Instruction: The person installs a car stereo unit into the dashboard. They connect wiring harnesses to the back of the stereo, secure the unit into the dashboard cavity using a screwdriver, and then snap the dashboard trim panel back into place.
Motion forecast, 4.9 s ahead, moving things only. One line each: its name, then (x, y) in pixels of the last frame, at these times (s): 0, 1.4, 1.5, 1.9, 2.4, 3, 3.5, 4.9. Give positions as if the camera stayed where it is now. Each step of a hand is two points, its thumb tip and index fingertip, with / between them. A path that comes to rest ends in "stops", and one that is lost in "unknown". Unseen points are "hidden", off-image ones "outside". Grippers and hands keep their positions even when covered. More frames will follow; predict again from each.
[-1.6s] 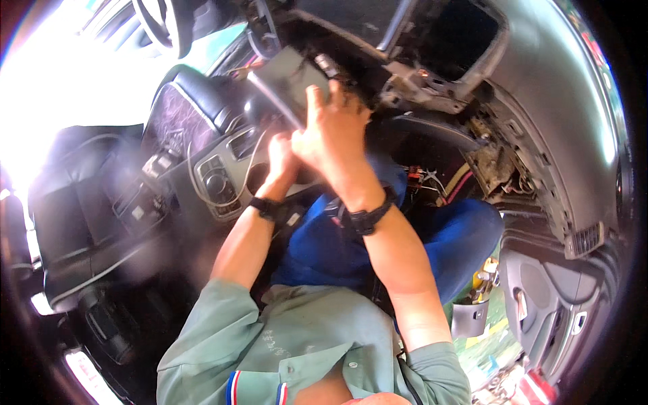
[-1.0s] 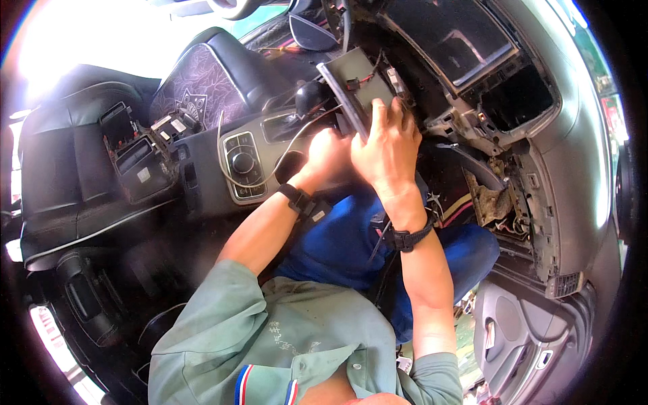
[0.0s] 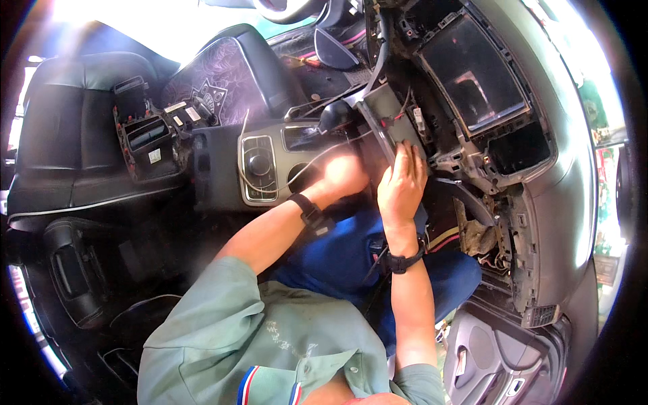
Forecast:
grey box-shaped stereo unit: (393, 122) (386, 129) (392, 134) stops
left hand: (369, 172)/(355, 174) (301, 59)/(296, 61) (329, 47)/(317, 45) (376, 35)/(360, 22) (362, 28)/(356, 28) (367, 15)/(366, 10) (365, 14)/(349, 3) (363, 13)/(361, 9)
right hand: (396, 162)/(402, 145) (392, 180)/(403, 163) (398, 197)/(409, 184) (403, 204)/(407, 194) stops

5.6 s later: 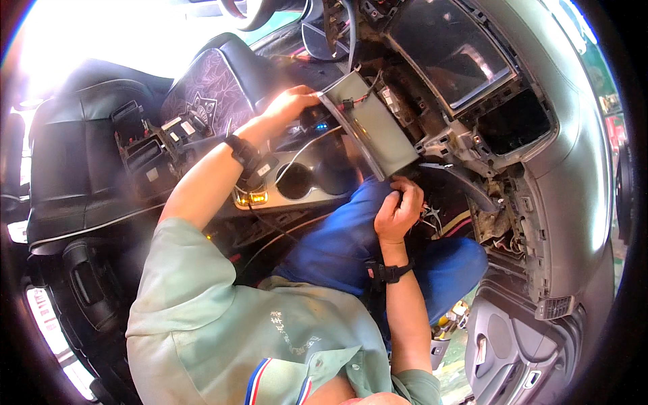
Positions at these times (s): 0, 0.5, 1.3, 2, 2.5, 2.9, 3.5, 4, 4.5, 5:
grey box-shaped stereo unit: (368, 126) (368, 123) (369, 124) (366, 117) (370, 119) (367, 118) (366, 118) (358, 117) (359, 117) (361, 107)
left hand: (320, 96)/(319, 100) (324, 98)/(329, 103) (330, 93)/(332, 100) (354, 147)/(353, 140) (346, 153)/(345, 136) (338, 157)/(343, 133) (336, 152)/(344, 133) (327, 153)/(332, 136) (331, 160)/(338, 136) (335, 149)/(339, 136)
right hand: (398, 192)/(396, 185) (402, 190)/(401, 180) (404, 193)/(405, 185) (377, 150)/(382, 132) (376, 150)/(382, 133) (368, 148)/(376, 132) (355, 150)/(366, 125) (347, 150)/(392, 119) (348, 158)/(390, 124) (359, 144)/(390, 114)

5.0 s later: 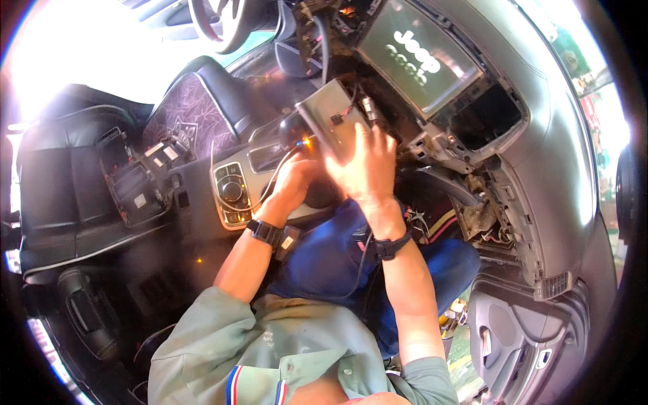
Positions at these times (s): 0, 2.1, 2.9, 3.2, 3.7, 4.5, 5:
grey box-shaped stereo unit: (336, 122) (347, 139) (344, 132) (350, 134) (345, 138) (337, 141) hidden
left hand: (315, 164)/(318, 151) (302, 135)/(302, 115) (303, 121)/(312, 113) (328, 105)/(316, 105) (310, 91)/(308, 98) (306, 97)/(297, 97) (464, 108)/(470, 96)
right hand: (337, 157)/(365, 125) (367, 189)/(392, 179) (354, 181)/(372, 173) (353, 179)/(368, 176) (349, 191)/(359, 194) (347, 195)/(355, 193) (429, 220)/(431, 217)

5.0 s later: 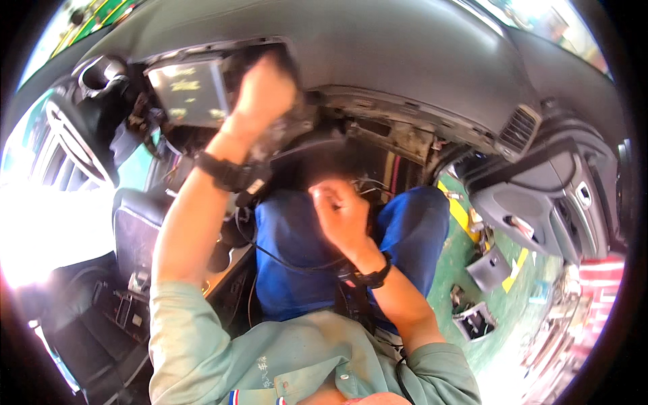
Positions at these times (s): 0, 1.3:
left hand: (280, 79)/(281, 64) (253, 66)/(256, 59)
right hand: (318, 192)/(321, 187) (414, 184)/(416, 180)

